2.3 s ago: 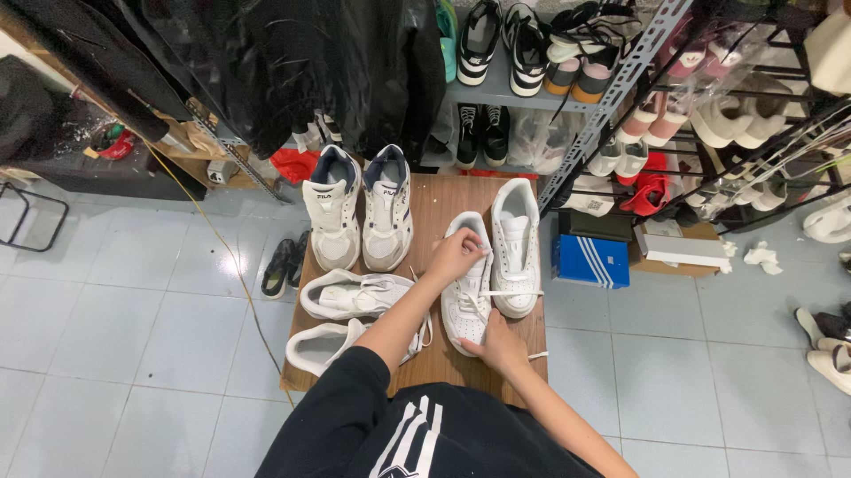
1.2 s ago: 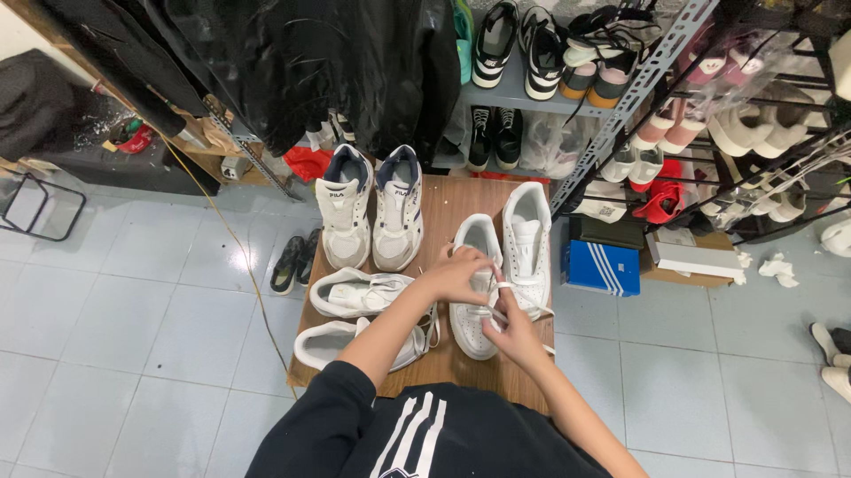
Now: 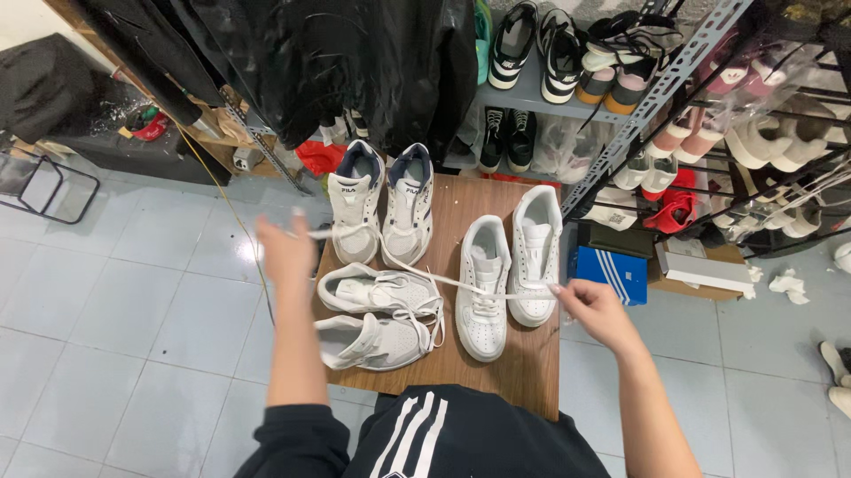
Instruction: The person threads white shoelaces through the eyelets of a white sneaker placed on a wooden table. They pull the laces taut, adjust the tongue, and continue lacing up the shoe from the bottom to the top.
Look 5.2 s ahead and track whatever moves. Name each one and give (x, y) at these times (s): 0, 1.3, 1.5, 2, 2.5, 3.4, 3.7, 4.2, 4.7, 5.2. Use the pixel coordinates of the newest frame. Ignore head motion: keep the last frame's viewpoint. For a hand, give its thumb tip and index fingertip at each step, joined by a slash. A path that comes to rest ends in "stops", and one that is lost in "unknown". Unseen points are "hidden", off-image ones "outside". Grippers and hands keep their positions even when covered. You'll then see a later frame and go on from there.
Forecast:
white shoelace: (476, 292) (471, 305) (471, 306) (469, 306) (471, 306) (482, 306) (492, 306) (495, 308) (479, 291) (469, 285)
left hand: (297, 211)/(259, 215) (409, 315)/(415, 329) (408, 320)/(414, 334) (390, 317)/(400, 327) (390, 330)/(385, 340) (469, 306)/(473, 293) (494, 296)/(498, 288) (497, 297)/(497, 291) (371, 235)/(369, 234) (211, 233)/(212, 226)
right hand: (557, 291)/(568, 312) (534, 290)/(528, 283) (524, 290)/(521, 279) (523, 299)/(522, 289) (514, 296)/(510, 287) (508, 295)/(509, 300) (511, 295)/(511, 297) (510, 290)/(520, 270) (508, 299)/(503, 285) (493, 302)/(499, 287)

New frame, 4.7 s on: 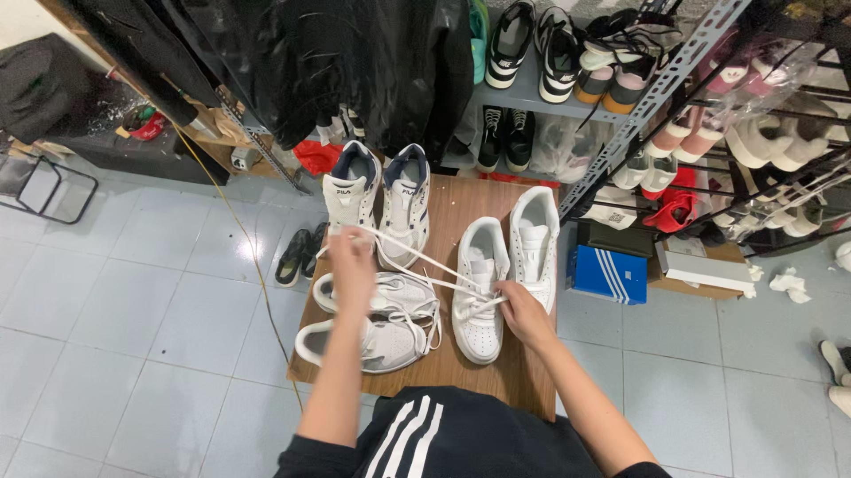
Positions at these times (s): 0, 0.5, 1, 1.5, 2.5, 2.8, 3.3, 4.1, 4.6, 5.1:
white shoelace: (472, 295) (461, 290) (481, 300) (483, 298) (461, 302) (478, 314) stops
left hand: (364, 239)/(362, 237) (199, 238)/(201, 231) (441, 300)/(435, 276) (424, 271)/(426, 262) (365, 265)/(361, 248) (438, 291)/(441, 279) (452, 296)/(452, 290) (460, 298)/(456, 295) (463, 299)/(459, 298) (465, 300)/(475, 285)
right hand: (502, 303)/(497, 288) (487, 306)/(493, 291) (613, 256)/(599, 264) (642, 297)/(618, 291) (502, 333)/(504, 332) (521, 356)/(509, 352) (498, 388)/(493, 393) (493, 324)/(496, 322) (479, 298)/(476, 289) (483, 302)/(480, 297)

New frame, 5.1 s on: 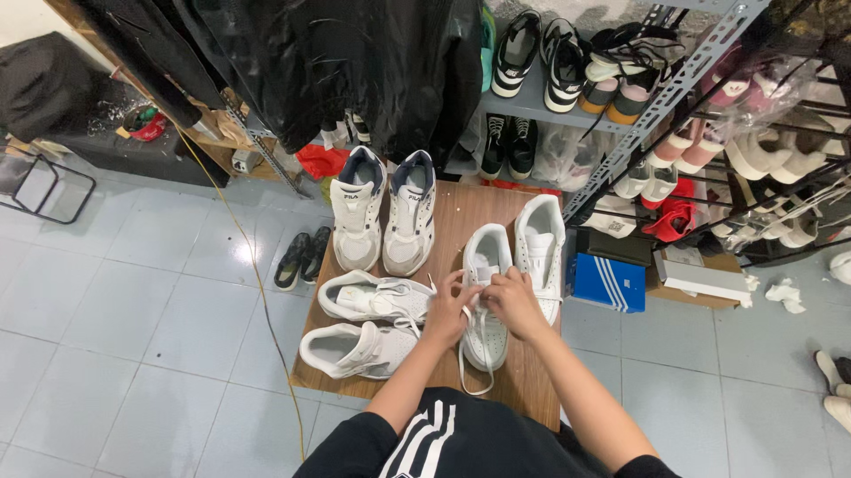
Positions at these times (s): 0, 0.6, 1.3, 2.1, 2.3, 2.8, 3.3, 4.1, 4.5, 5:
white shoelace: (479, 317) (480, 315) (499, 300) (497, 300) (487, 307) (496, 307) (498, 306) (500, 303) (502, 300) (511, 298)
left hand: (469, 304)/(479, 290) (465, 303)/(477, 289) (464, 302)/(474, 290) (477, 289)/(479, 281) (477, 289)/(478, 283) (482, 285)/(485, 259) (505, 273)/(497, 263) (497, 260)/(488, 251) (496, 261)/(491, 260) (497, 263)/(492, 261)
right hand: (488, 307)/(485, 301) (486, 305)/(485, 296) (687, 286)/(683, 266) (517, 287)/(517, 271) (493, 302)/(493, 296) (498, 331)/(507, 329) (482, 342)/(501, 338) (485, 343)/(503, 339) (514, 301)/(521, 289) (653, 274)/(642, 282)

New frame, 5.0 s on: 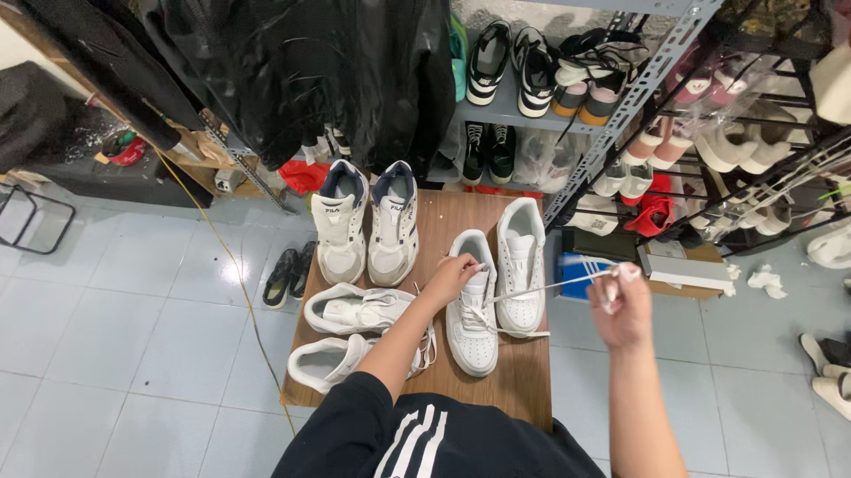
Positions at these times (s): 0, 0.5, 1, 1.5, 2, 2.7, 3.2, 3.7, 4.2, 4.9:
white shoelace: (493, 303) (498, 301) (502, 302) (501, 303) (497, 310) (478, 313) stops
left hand: (479, 268)/(474, 267) (477, 268)/(474, 267) (480, 282)/(477, 275) (465, 297)/(479, 276) stops
right hand: (624, 270)/(615, 278) (744, 266)/(721, 272) (817, 334)/(846, 310) (839, 309)/(835, 307) (554, 293)/(551, 288) (488, 310)/(487, 304) stops

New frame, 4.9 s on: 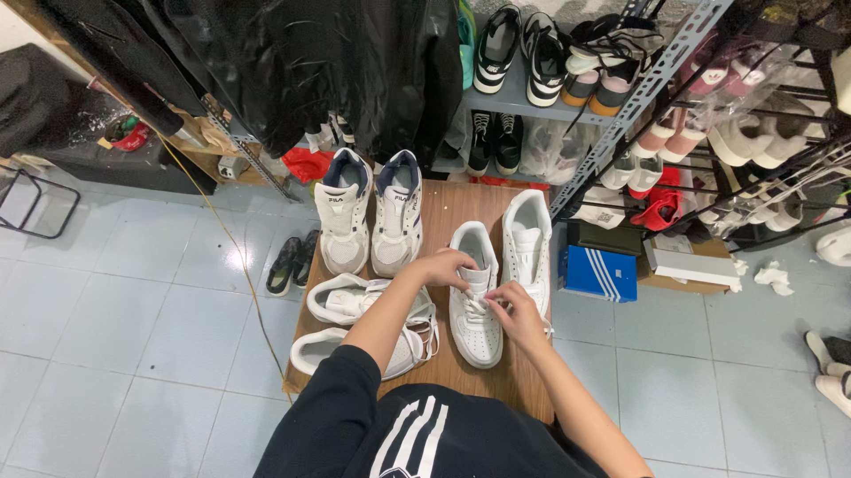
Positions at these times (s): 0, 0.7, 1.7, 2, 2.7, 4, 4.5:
left hand: (466, 294)/(477, 274) (468, 293)/(477, 273) (481, 273)/(479, 265) stops
right hand: (489, 303)/(489, 298) (487, 304)/(484, 297) (475, 298)/(475, 285) (475, 296)/(474, 286) (477, 297)/(479, 287) (474, 303)/(475, 298) (488, 304)/(489, 294)

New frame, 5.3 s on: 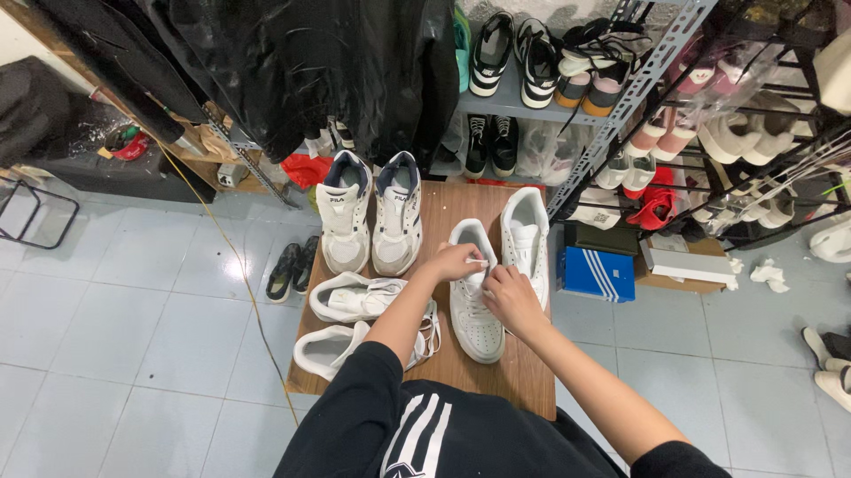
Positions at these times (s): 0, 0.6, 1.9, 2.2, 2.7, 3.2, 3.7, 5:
white shoelace: (479, 297) (478, 299) (473, 292) (464, 279) (462, 287) (459, 283) (465, 293) (468, 299)
left hand: (484, 269)/(477, 261) (482, 268)/(478, 262) (488, 262)/(489, 239) (481, 264)/(476, 242) (436, 279)/(435, 273) (416, 274)/(404, 269) (451, 285)/(443, 274) (451, 290)/(459, 282)
right hand: (484, 301)/(484, 289) (475, 297)/(476, 290) (445, 219)/(445, 223) (397, 170)/(391, 172) (479, 275)/(480, 265) (478, 270)/(478, 260) (474, 270)/(474, 260) (472, 271)/(472, 259)

